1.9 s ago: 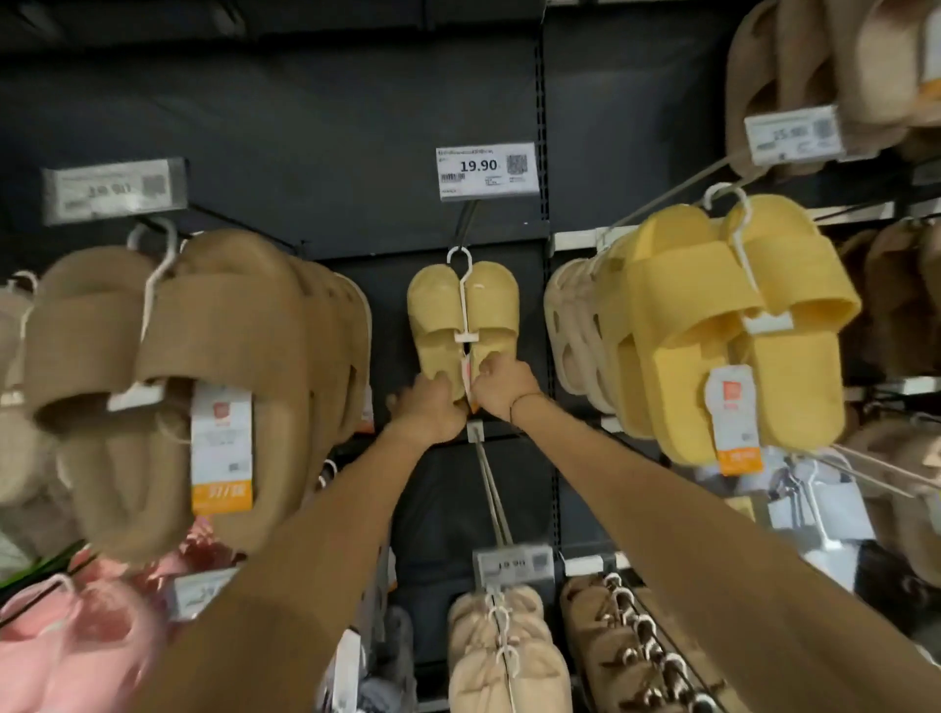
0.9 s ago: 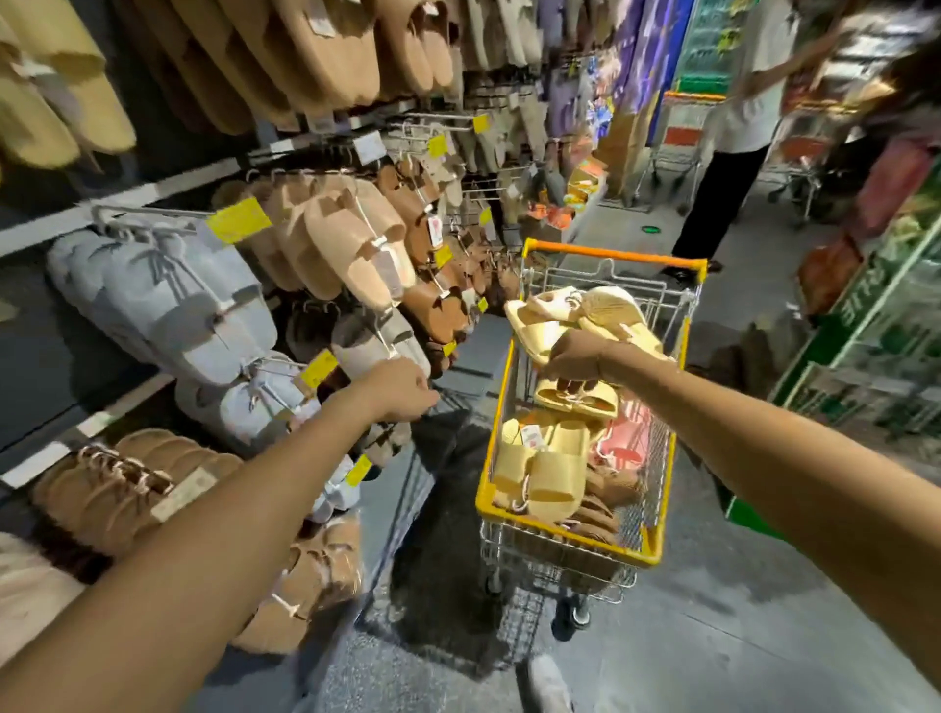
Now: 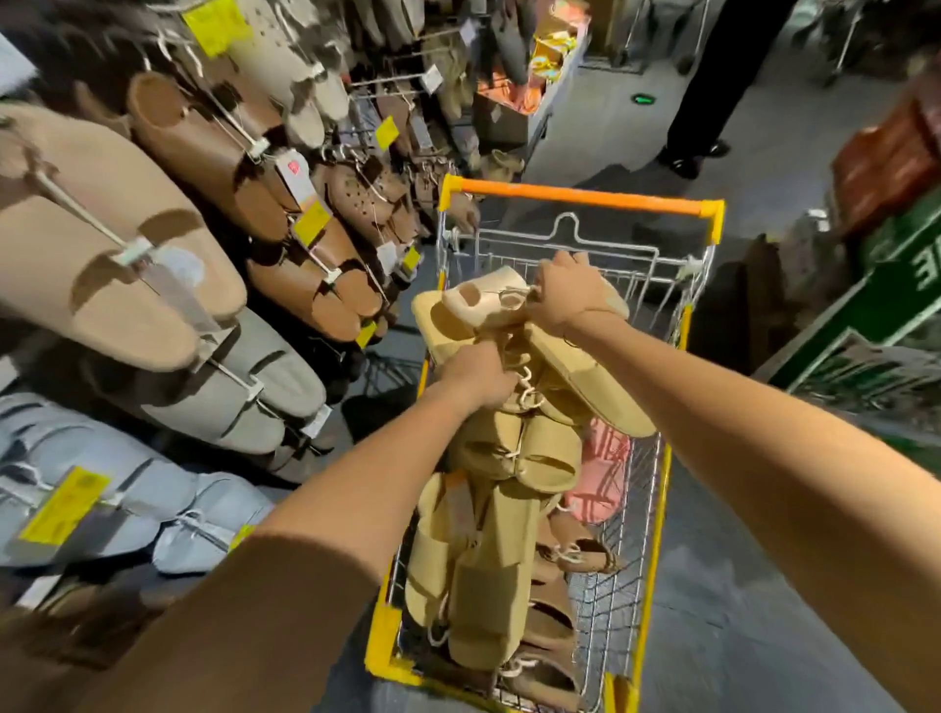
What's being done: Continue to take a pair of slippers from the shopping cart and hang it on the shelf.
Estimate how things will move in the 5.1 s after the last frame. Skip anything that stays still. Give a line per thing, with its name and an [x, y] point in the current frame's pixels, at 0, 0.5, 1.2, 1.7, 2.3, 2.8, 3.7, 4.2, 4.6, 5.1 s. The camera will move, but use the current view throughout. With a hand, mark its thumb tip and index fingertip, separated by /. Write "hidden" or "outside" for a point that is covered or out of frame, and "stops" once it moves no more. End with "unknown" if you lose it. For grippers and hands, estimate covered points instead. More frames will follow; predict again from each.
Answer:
beige pair of slippers: [522, 297] [527, 300] [549, 296] [489, 259] outside hidden hidden hidden hidden hidden
left hand: [514, 373]/[498, 377] [464, 362]/[461, 369] [478, 334]/[491, 307] [454, 289]/[440, 239] outside unknown
right hand: [528, 298]/[542, 281] [508, 308]/[506, 287] [508, 293]/[510, 288] [484, 212]/[485, 225] unknown

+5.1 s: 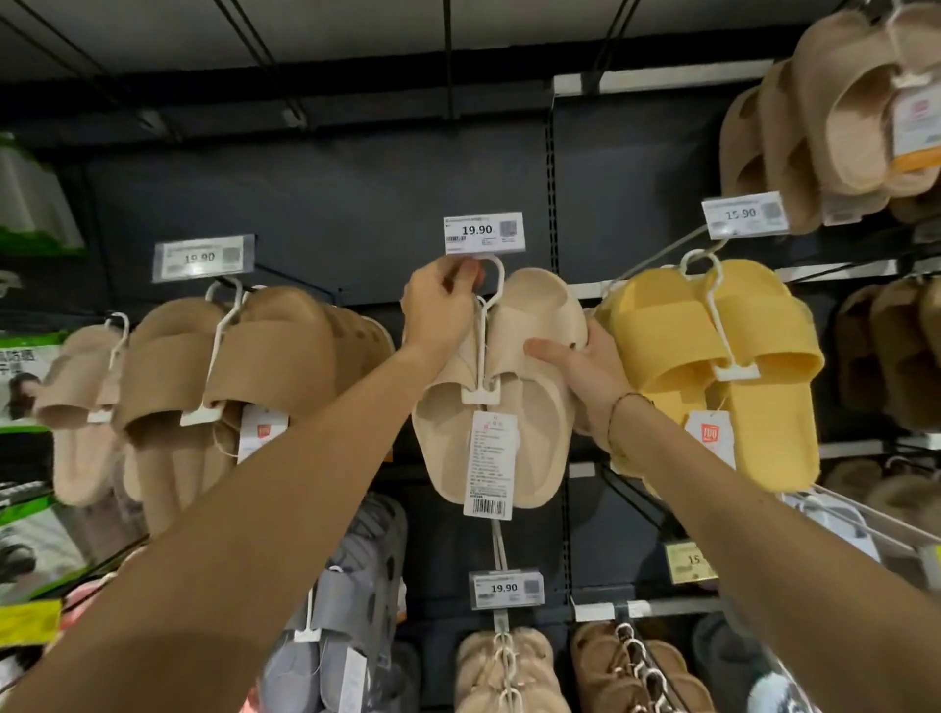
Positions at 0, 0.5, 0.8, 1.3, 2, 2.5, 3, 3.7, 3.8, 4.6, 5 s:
beige pair of slippers: [494, 390] [493, 372] [495, 366] [499, 378] [478, 357] [480, 384] stops
left hand: [471, 263]/[484, 278] [452, 257]/[465, 262] [461, 254]/[474, 247] [468, 279]/[472, 293] [484, 410]/[475, 368] [592, 537]/[568, 547] outside unknown
right hand: [524, 345]/[548, 323] [519, 326]/[542, 300] [531, 320]/[552, 301] [521, 324]/[547, 317] [497, 393]/[501, 356] [614, 534]/[637, 564] outside unknown

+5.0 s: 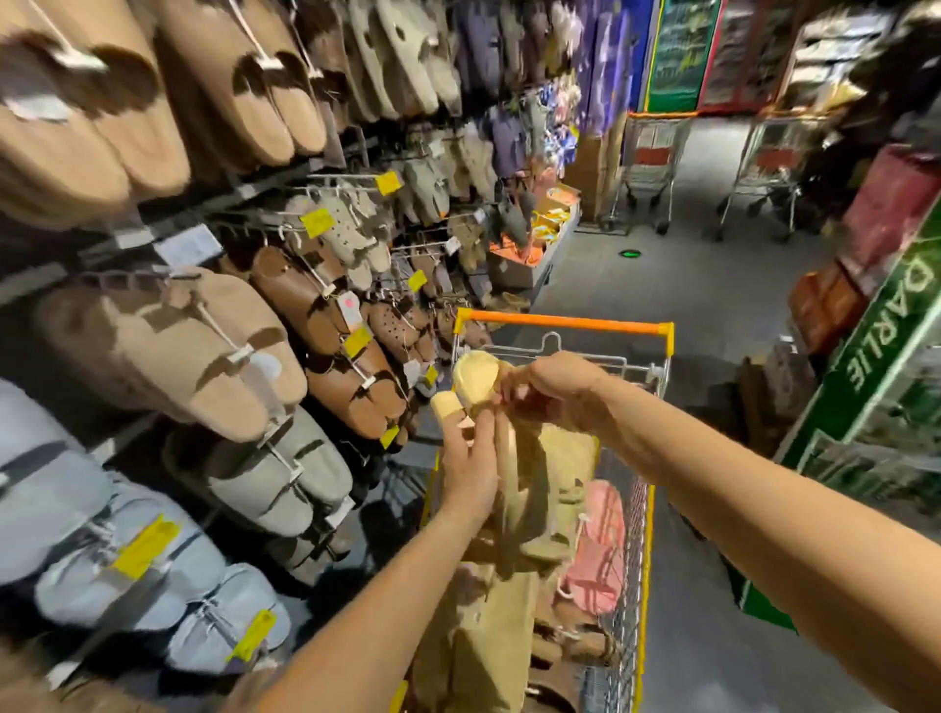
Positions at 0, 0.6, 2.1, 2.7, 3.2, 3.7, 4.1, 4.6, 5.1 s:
left hand: [481, 413]/[473, 414] outside unknown
right hand: [504, 384]/[506, 388] outside unknown

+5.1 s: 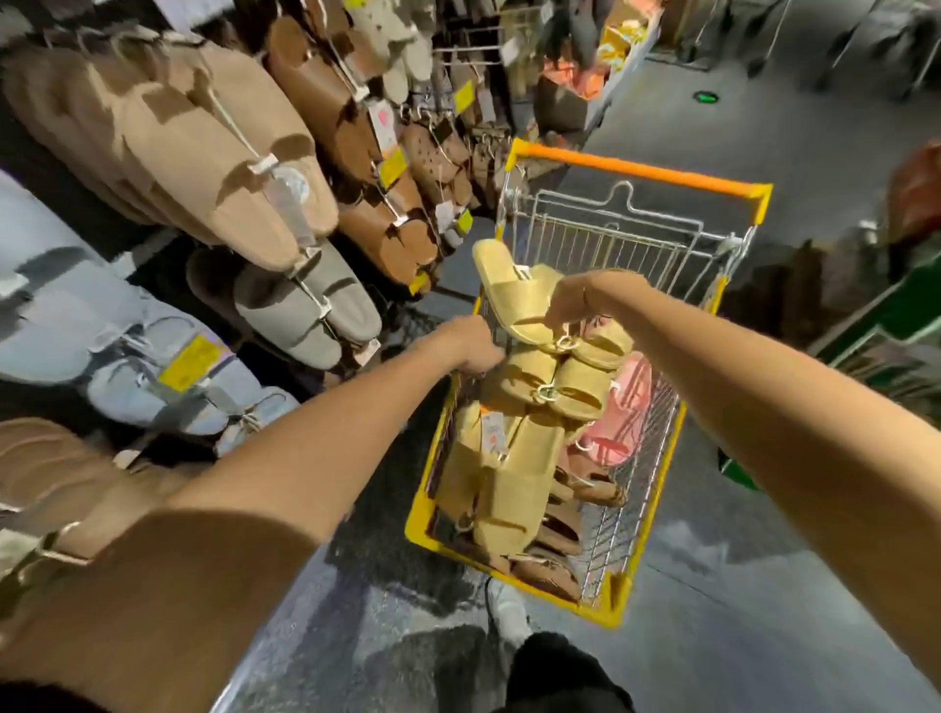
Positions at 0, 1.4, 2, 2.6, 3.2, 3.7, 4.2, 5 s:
pale yellow pair of slippers with orange tag: [522, 297] [595, 331] [114, 482] hidden hidden hidden hidden hidden
left hand: [497, 352]/[478, 366] [576, 355]/[555, 343] [117, 480]/[66, 439] unknown
right hand: [552, 324]/[568, 333] [594, 286]/[610, 291] outside unknown

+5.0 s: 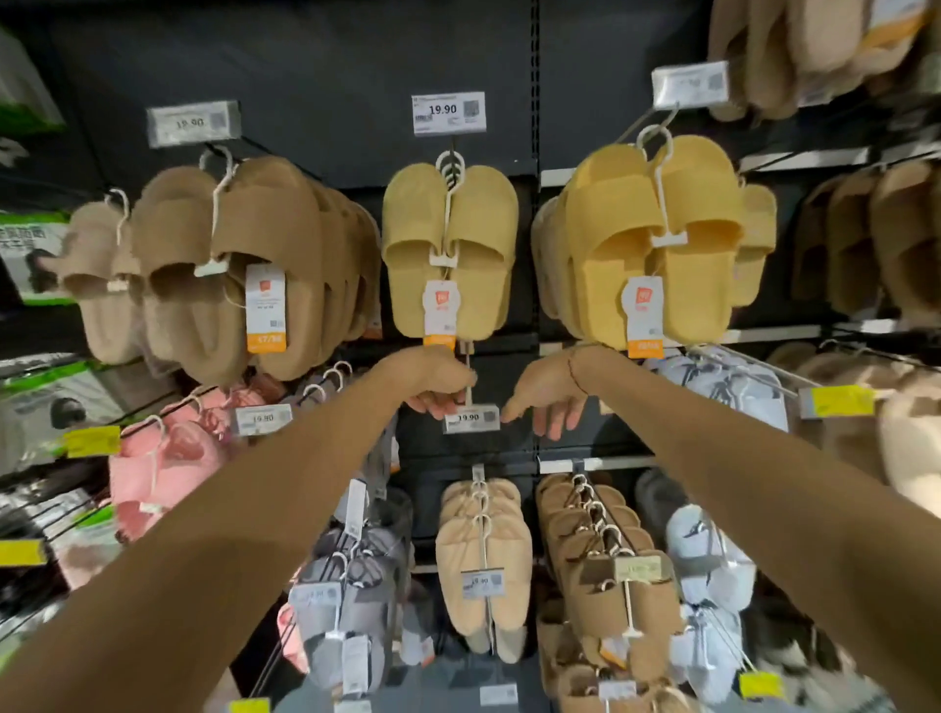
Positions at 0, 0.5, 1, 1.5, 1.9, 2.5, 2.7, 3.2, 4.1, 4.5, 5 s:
pale yellow pair of slippers: hidden hidden outside outside outside outside outside [859, 558] [501, 326] [475, 290] [464, 246]
left hand: [471, 383]/[459, 404] [661, 609]/[642, 625] outside outside outside outside outside [777, 536]/[761, 513] [457, 283]/[443, 285] [440, 211]/[419, 238] [417, 185]/[408, 208]

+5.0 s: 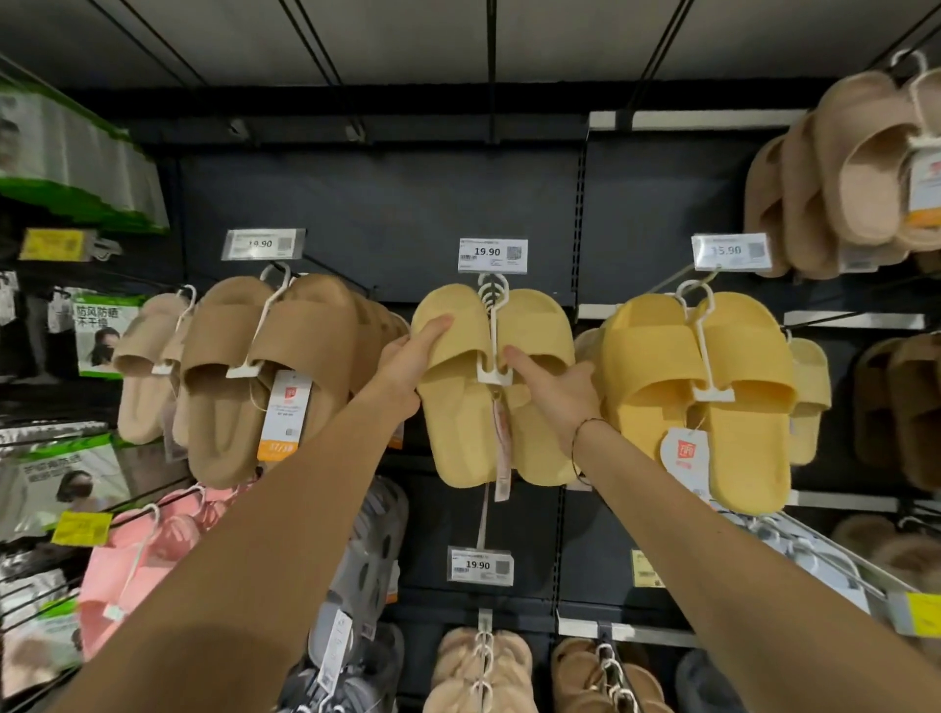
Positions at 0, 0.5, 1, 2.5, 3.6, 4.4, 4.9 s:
left hand: [458, 318]/[447, 336] [434, 329]/[425, 350] [512, 629]/[474, 640] unknown
right hand: [508, 346]/[574, 359] [494, 364]/[551, 386] [565, 692]/[602, 696] unknown

